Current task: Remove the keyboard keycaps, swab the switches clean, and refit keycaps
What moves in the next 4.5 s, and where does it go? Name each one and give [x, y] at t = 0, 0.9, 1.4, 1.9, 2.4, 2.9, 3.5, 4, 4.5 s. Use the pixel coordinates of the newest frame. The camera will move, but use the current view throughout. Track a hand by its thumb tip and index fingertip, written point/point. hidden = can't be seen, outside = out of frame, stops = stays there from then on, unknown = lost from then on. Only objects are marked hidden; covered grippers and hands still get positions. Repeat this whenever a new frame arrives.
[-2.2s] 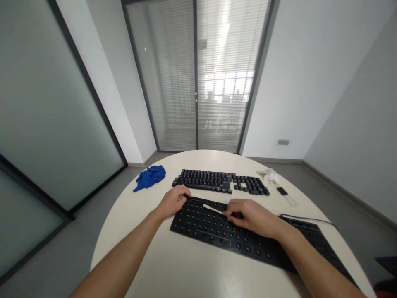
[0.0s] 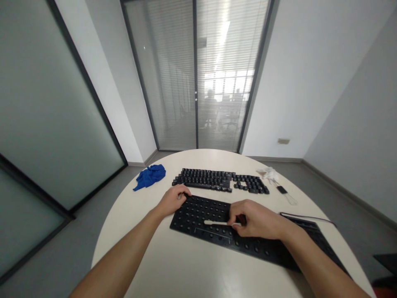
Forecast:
black keyboard base without keycaps: [246, 233] [240, 228] stops
cotton swab: [218, 223] [216, 215] [217, 216] [219, 218] [214, 208] [215, 210] [219, 211] [216, 206] [215, 205]
right hand: [239, 229]/[231, 231] [236, 222]/[229, 223] [237, 222]/[230, 225] [241, 225]/[234, 225] [229, 215]/[223, 216] [232, 216]/[225, 218] [238, 215]/[233, 217] [232, 212]/[220, 211] [230, 212]/[220, 211]

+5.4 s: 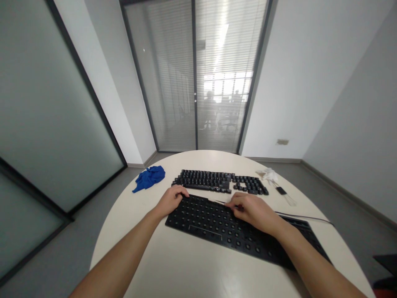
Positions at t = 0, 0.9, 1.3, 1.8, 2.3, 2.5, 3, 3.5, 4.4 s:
black keyboard base without keycaps: [239, 229] [230, 226] [228, 227] [223, 224] stops
cotton swab: [219, 202] [221, 202] [219, 201] [221, 203] [221, 202] [223, 203] [207, 205] [215, 207] [207, 210]
left hand: [179, 196]/[188, 198] [192, 209]/[200, 198] [194, 210]/[203, 200] [190, 208]/[198, 199] stops
right hand: [236, 209]/[226, 209] [236, 208]/[225, 208] [235, 208]/[225, 208] [237, 208]/[228, 207] [238, 209]/[228, 207] [237, 209]/[227, 208] [223, 212]/[211, 211] [232, 213]/[222, 213] [222, 216]/[211, 215]

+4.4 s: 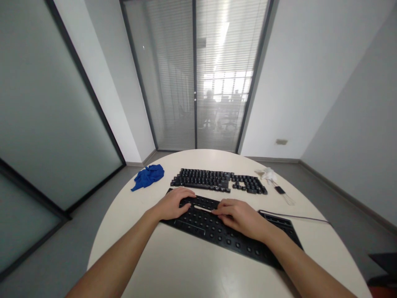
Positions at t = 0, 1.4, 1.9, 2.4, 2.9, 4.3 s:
cotton swab: [206, 209] [205, 223] [210, 210] [210, 218] [212, 223] [197, 225]
right hand: [221, 216]/[210, 214] [225, 226]/[212, 229] [226, 214]/[217, 215] [229, 223]/[217, 224] [233, 226]/[221, 227] [214, 234]/[205, 235]

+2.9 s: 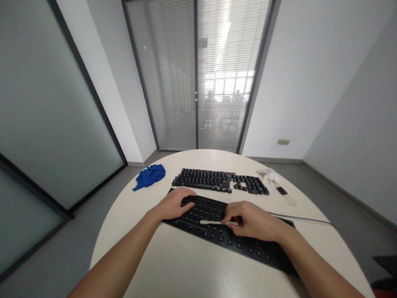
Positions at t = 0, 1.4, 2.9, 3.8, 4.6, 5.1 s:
cotton swab: [214, 223] [199, 225] [220, 224] [221, 227] [220, 227] [217, 233]
right hand: [235, 226]/[223, 228] [216, 233]/[207, 234] [239, 230]/[225, 231] [244, 235]/[228, 234] [244, 234]/[227, 234] [240, 237]/[222, 237]

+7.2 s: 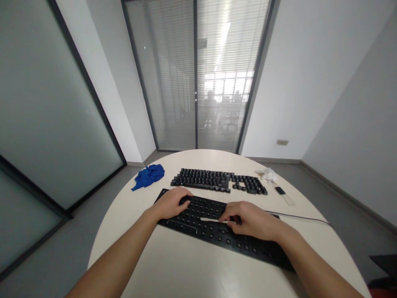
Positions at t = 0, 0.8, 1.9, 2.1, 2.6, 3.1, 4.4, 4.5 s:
cotton swab: [213, 220] [213, 214] [213, 208] [214, 204] [214, 201] [210, 206] [224, 203] [224, 203]
right hand: [234, 225]/[219, 225] [230, 216]/[217, 216] [229, 211]/[216, 210] [229, 209]/[215, 207] [228, 208]/[216, 205] [226, 211]/[213, 209] [240, 208]/[229, 209] [241, 208]/[229, 209]

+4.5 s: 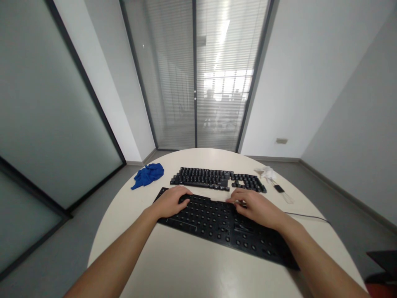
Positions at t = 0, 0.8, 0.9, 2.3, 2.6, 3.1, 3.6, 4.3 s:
black keyboard base without keycaps: [216, 222] [215, 222] [215, 222] [207, 220] stops
cotton swab: [222, 199] [228, 201] [229, 202] [228, 209] [228, 209] [218, 205] [213, 204] [203, 208]
left hand: [188, 200]/[192, 195] [187, 200]/[192, 195] [187, 200]/[191, 195] [180, 199]/[189, 196] stops
right hand: [239, 204]/[228, 205] [245, 206]/[236, 205] [246, 206]/[237, 205] [246, 213]/[235, 211] [246, 214]/[236, 212] [236, 211]/[226, 210] [229, 208]/[216, 208] [219, 212]/[207, 212]

